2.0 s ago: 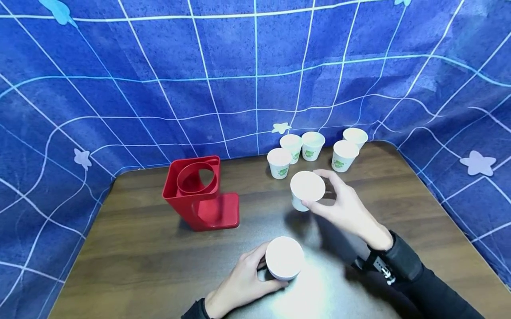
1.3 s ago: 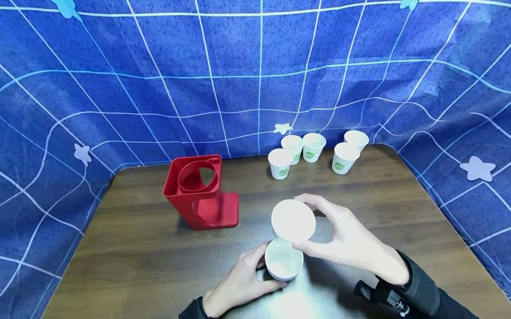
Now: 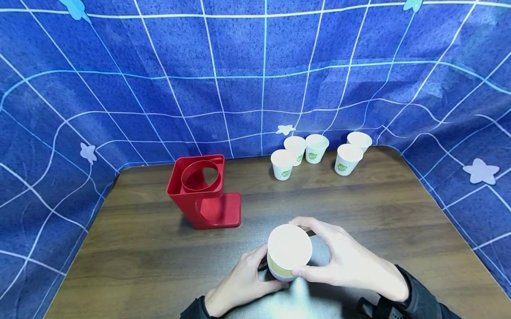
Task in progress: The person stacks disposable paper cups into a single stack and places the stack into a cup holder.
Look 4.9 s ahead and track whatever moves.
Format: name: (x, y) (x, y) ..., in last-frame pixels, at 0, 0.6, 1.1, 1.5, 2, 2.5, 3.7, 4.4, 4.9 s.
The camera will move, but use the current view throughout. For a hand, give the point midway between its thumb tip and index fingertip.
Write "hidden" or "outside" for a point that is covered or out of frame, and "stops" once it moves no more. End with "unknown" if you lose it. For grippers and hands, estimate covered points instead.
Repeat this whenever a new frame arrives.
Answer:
right hand: (285, 249) (283, 256) (280, 257) (280, 259) (280, 260) (282, 258) (336, 159) (346, 153) (343, 150)

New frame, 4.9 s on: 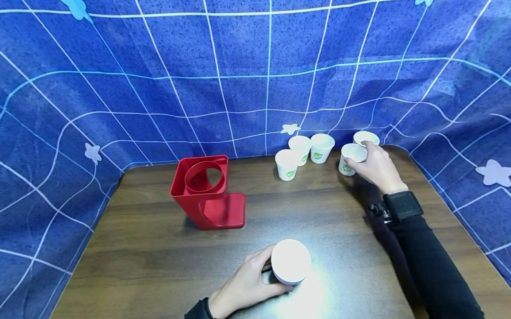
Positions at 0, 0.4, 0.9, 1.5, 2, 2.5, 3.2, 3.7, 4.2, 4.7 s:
white paper cup with green logo: (351, 159) (351, 162) (347, 171) (335, 183) (328, 190) (320, 204) (302, 240) (295, 255) (295, 257) (295, 259)
right hand: (350, 151) (347, 156) (342, 166) (331, 179) (323, 189) (316, 204) (295, 241) (289, 255) (287, 257) (287, 261)

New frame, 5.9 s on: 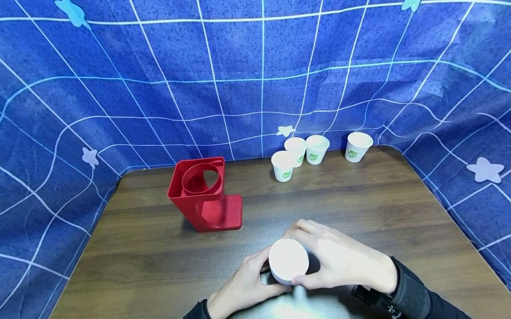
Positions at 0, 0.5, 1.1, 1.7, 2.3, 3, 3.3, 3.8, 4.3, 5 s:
white paper cup with green logo: (358, 147) (358, 147) (358, 147) (358, 147) (357, 146) (356, 147) (356, 149) (358, 155) (359, 165) (347, 184)
right hand: (281, 264) (284, 253) (321, 179) (365, 141) (360, 136) (355, 139) (354, 141) (354, 150) (355, 160) (342, 183)

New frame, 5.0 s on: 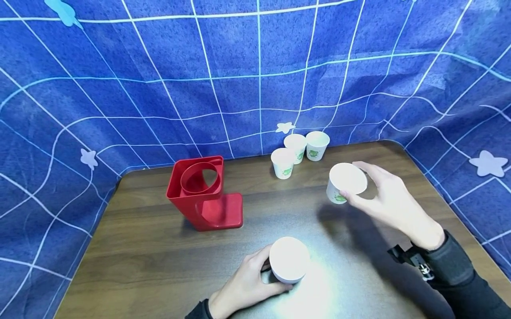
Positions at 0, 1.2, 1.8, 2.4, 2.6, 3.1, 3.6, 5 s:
white paper cup with green logo: (346, 183) (308, 230) (294, 248) (290, 255) (289, 257) stops
right hand: (342, 181) (303, 231) (289, 246) (283, 254) (281, 258) (281, 259) (281, 259) (280, 221)

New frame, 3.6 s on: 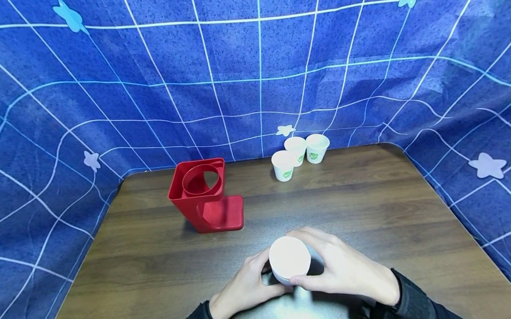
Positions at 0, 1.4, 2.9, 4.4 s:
right hand: (282, 260) (281, 222) (280, 159) (279, 170)

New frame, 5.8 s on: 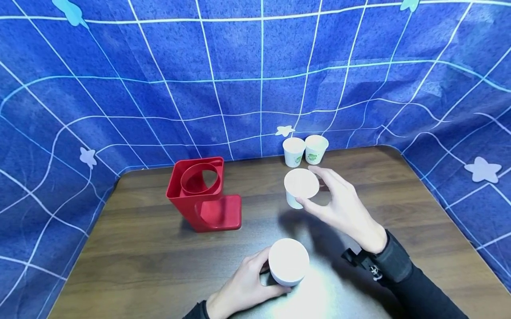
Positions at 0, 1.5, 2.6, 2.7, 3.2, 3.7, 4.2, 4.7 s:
white paper cup with green logo: (300, 188) (298, 227) (290, 253) (290, 254) (290, 257) stops
right hand: (298, 184) (300, 224) (289, 250) (288, 250) (286, 251) (284, 253) (283, 254) (284, 263)

